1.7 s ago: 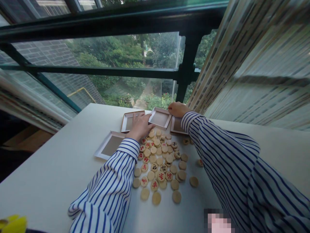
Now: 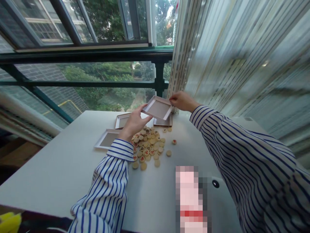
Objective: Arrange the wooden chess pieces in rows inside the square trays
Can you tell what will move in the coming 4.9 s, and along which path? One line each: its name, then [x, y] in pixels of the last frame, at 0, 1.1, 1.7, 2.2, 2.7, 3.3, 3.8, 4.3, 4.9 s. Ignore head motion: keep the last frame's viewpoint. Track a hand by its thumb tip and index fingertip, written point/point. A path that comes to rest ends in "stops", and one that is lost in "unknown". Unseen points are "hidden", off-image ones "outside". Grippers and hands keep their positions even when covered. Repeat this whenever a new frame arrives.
white square cardboard tray: [157, 108] [189, 130] [194, 138] [196, 141] [196, 146] [194, 147] [194, 148] stops
left hand: [151, 116]/[148, 104] [175, 131]/[175, 128] [181, 145]/[180, 139] [184, 148]/[182, 142] [185, 152]/[183, 146] [186, 155]/[186, 148] [186, 157]/[188, 150] stops
right hand: [172, 101]/[170, 103] [208, 121]/[201, 121] [213, 130]/[209, 125] [216, 148]/[210, 140] [212, 152]/[209, 145] [210, 154]/[207, 145] [209, 154]/[206, 146] [209, 154]/[205, 146] [210, 161]/[205, 149]

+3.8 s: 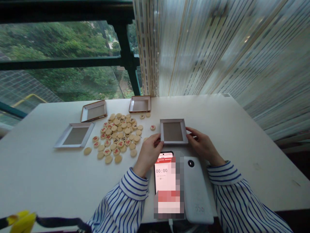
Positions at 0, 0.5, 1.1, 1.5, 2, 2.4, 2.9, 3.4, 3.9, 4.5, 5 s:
left hand: [163, 142]/[166, 135] [163, 143]/[165, 136] [163, 144]/[164, 136] [163, 143]/[165, 136] [164, 142]/[165, 136] [164, 142]/[165, 135] [164, 142]/[165, 136] [164, 142]/[163, 135] [155, 149]/[156, 141] [129, 165]/[129, 156] [117, 164]/[118, 154]
right hand: [187, 135]/[185, 128] [187, 136]/[184, 128] [187, 142]/[184, 131] [188, 143]/[183, 131] [188, 141]/[184, 130] [188, 142]/[184, 130] [188, 141]/[183, 130] [188, 141]/[185, 130] [192, 137]/[190, 129] [194, 142]/[190, 134] [179, 146]/[174, 139]

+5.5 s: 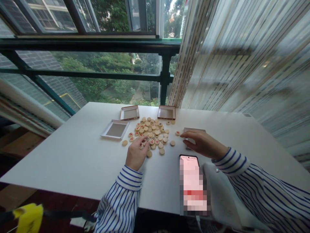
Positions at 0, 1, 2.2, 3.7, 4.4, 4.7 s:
round wooden chess piece with red character: hidden [151, 142] [154, 140] [189, 132] [201, 126] [203, 125]
left hand: [149, 142]/[148, 137] [153, 145]/[151, 139] [155, 144]/[154, 138] [190, 136]/[189, 128] [202, 130]/[201, 122] [204, 129]/[204, 122]
right hand: [185, 142]/[180, 138] [165, 140]/[161, 138] [170, 139]/[166, 136] [203, 135]/[198, 132] [211, 127]/[206, 127] [209, 127]/[205, 128]

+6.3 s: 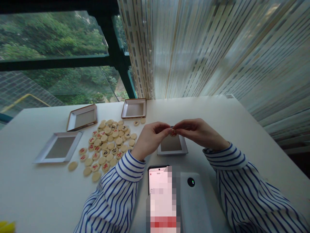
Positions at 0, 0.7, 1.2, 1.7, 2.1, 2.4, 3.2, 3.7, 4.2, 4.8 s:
round wooden chess piece with red character: [173, 132] [174, 131] [175, 133] [174, 132] [174, 133] [175, 135] [179, 142] [180, 146] stops
left hand: [173, 130]/[173, 129] [173, 129]/[174, 128] [174, 131]/[174, 130] [174, 131]/[175, 129] [174, 130]/[175, 130] [176, 133]/[177, 133] [160, 130]/[161, 126] [159, 132]/[159, 127] stops
right hand: [177, 132]/[171, 130] [178, 132]/[174, 129] [178, 133]/[172, 132] [179, 135]/[172, 131] [177, 136]/[172, 131] [178, 137]/[173, 134] [182, 144]/[180, 144] [182, 146]/[183, 148] [182, 148]/[182, 150] [182, 150]/[181, 150]

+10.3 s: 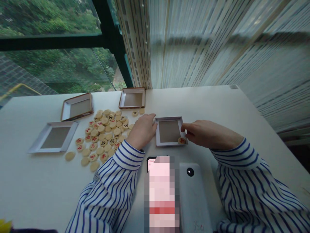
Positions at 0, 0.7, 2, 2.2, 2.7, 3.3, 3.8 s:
left hand: [156, 123]/[156, 117] [145, 121]/[146, 112] [109, 147]/[112, 136] [105, 150]/[107, 139] [100, 155]/[102, 142] [85, 158]/[89, 145] [86, 157]/[90, 145]
right hand: [188, 134]/[183, 133] [190, 131]/[184, 129] [179, 135]/[175, 132] [176, 136]/[171, 132] [158, 140]/[157, 138] [140, 144]/[140, 139] [133, 145]/[134, 141]

